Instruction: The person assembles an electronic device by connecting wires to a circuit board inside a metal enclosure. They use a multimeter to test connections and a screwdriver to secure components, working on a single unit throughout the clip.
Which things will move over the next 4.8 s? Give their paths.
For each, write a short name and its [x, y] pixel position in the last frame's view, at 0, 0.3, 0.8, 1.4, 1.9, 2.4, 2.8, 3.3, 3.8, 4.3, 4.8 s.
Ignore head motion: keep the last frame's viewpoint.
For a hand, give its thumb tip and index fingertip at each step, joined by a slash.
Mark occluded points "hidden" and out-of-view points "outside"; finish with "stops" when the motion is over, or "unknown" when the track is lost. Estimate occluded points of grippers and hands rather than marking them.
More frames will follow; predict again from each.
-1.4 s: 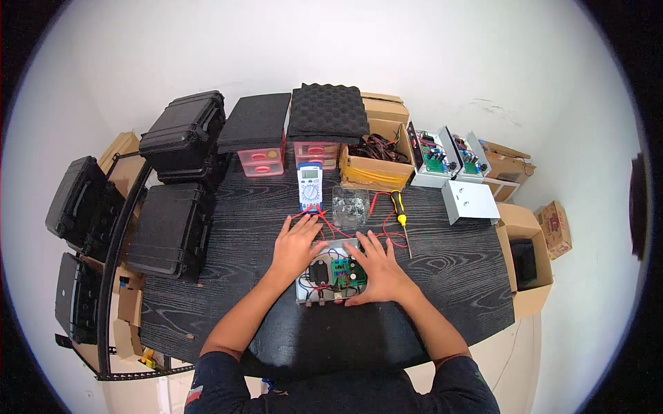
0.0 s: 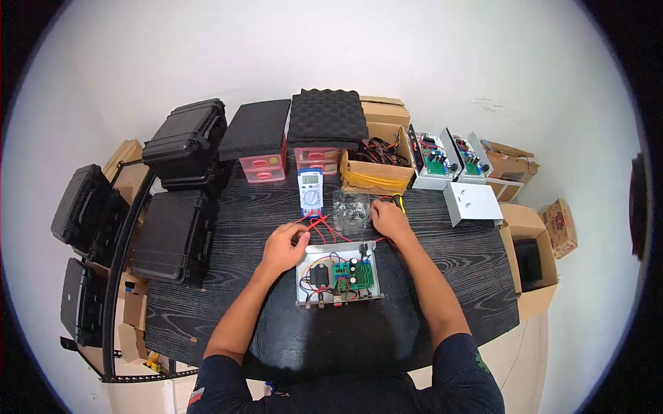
red multimeter test probe: [310, 227] [311, 224] [296, 219] [283, 241] [272, 215] [321, 236] [330, 248] [331, 252] [330, 254] stops
red multimeter test probe: hidden [388, 204] [400, 214] [393, 244] [389, 253] [384, 257] [380, 253] [379, 253] [378, 254] stops
left hand: [306, 234]/[305, 230] [303, 230]/[299, 230] [288, 216]/[289, 216] [278, 227]/[268, 226] [273, 206]/[268, 210] [323, 238]/[319, 232] [335, 251]/[333, 248] [338, 257]/[332, 252] [337, 260]/[337, 257] [339, 262]/[339, 258] [339, 265]/[339, 260]
right hand: [373, 211]/[375, 207] [382, 208]/[387, 199] [397, 214]/[394, 207] [391, 244]/[389, 240] [387, 252]/[387, 249] [379, 256]/[380, 254] [376, 254]/[377, 252] [374, 256]/[375, 253] [372, 258]/[375, 255] stops

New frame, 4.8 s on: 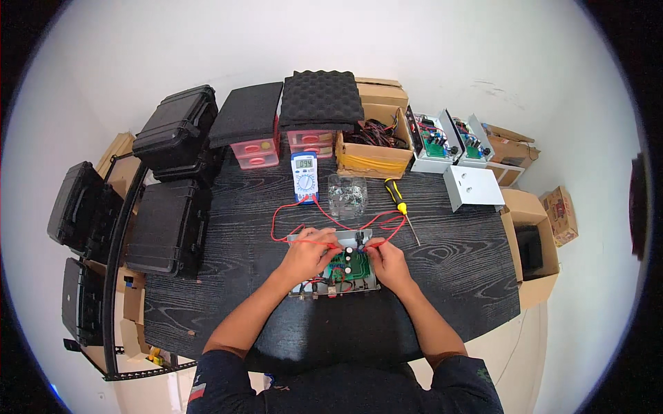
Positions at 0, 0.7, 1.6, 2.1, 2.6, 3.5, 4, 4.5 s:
red multimeter test probe: [374, 244] [376, 241] [374, 240] [374, 240] [372, 241] [353, 244] [348, 242] [348, 241]
right hand: [369, 249]/[371, 246] [371, 245]/[371, 242] [368, 245]/[370, 242] [368, 245]/[369, 243] [367, 246]/[369, 244] [347, 255]/[345, 248] stops

